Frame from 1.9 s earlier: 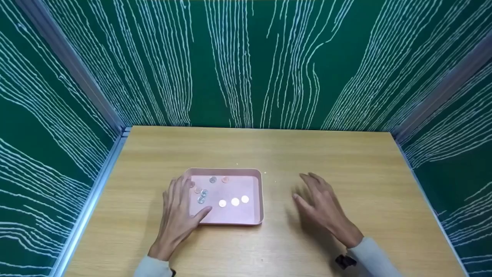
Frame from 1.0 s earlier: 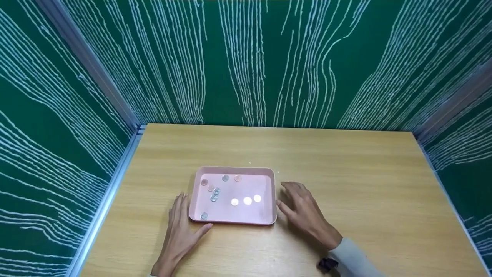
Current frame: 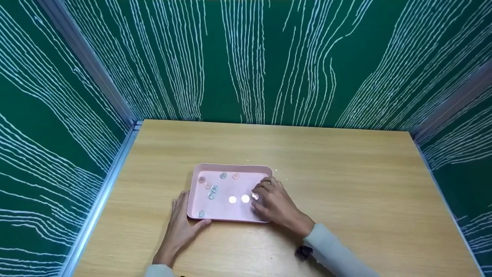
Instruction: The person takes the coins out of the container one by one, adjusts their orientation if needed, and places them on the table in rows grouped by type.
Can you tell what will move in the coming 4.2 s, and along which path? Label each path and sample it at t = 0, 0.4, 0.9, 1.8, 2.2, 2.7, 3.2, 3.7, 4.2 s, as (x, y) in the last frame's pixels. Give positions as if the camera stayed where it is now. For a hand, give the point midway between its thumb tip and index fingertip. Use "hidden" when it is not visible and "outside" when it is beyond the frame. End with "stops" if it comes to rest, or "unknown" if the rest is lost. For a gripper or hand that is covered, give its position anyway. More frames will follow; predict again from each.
silver coin: (245, 199) (245, 199) (245, 199) (243, 199) (245, 195) (262, 190) (284, 189) (303, 190) (310, 190)
right hand: (262, 197) (257, 198) (255, 197) (252, 199) (253, 196) (272, 190) (295, 188) (313, 188) (321, 189)

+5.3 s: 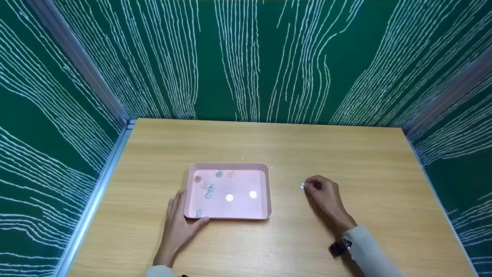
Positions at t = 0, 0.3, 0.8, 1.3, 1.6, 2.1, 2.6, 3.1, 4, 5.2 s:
copper coin: (229, 198) (229, 198) (229, 198) (229, 198) (229, 198) (229, 198) (229, 198) (229, 198) (230, 198) (297, 196)
right hand: (315, 182) (308, 183) (296, 181) (277, 183) (267, 184) (250, 192) (240, 196) (239, 197) (240, 199) (308, 195)

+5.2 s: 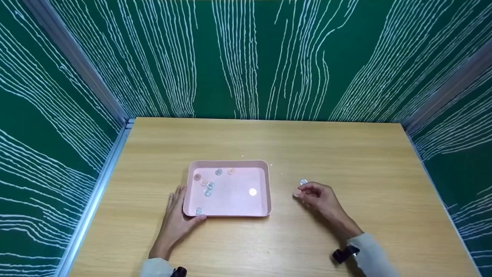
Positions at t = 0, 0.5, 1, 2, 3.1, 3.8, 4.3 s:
right hand: (308, 191) (313, 192) (314, 190) (308, 190) (274, 187) (263, 191) (263, 191)

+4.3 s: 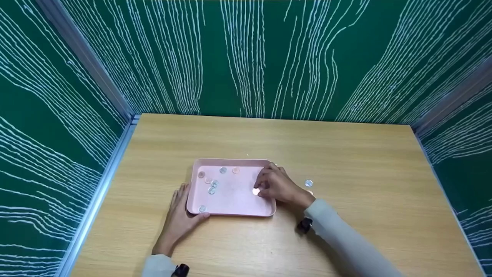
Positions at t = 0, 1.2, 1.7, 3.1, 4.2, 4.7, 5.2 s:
copper coin: (256, 191) (264, 181) (295, 181) (321, 194) stops
right hand: (267, 191) (275, 179) (305, 179) (332, 191) (332, 193) (319, 188) (290, 182)

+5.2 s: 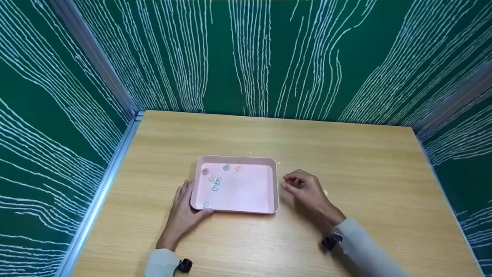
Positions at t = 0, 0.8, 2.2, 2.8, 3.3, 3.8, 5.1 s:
right hand: (292, 181) (273, 175) (250, 163) (249, 166) (249, 168) (249, 169) (256, 174)

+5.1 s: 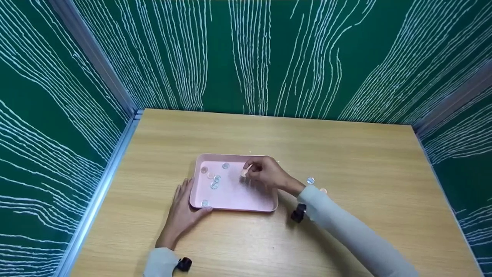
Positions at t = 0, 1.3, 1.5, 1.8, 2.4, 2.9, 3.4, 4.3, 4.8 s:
copper coin: (245, 172) (318, 182) (326, 186) (331, 190) (334, 193) stops
right hand: (256, 172) (328, 182) (337, 185) (342, 189) (343, 190) (344, 190) (343, 189) (295, 179) (279, 176)

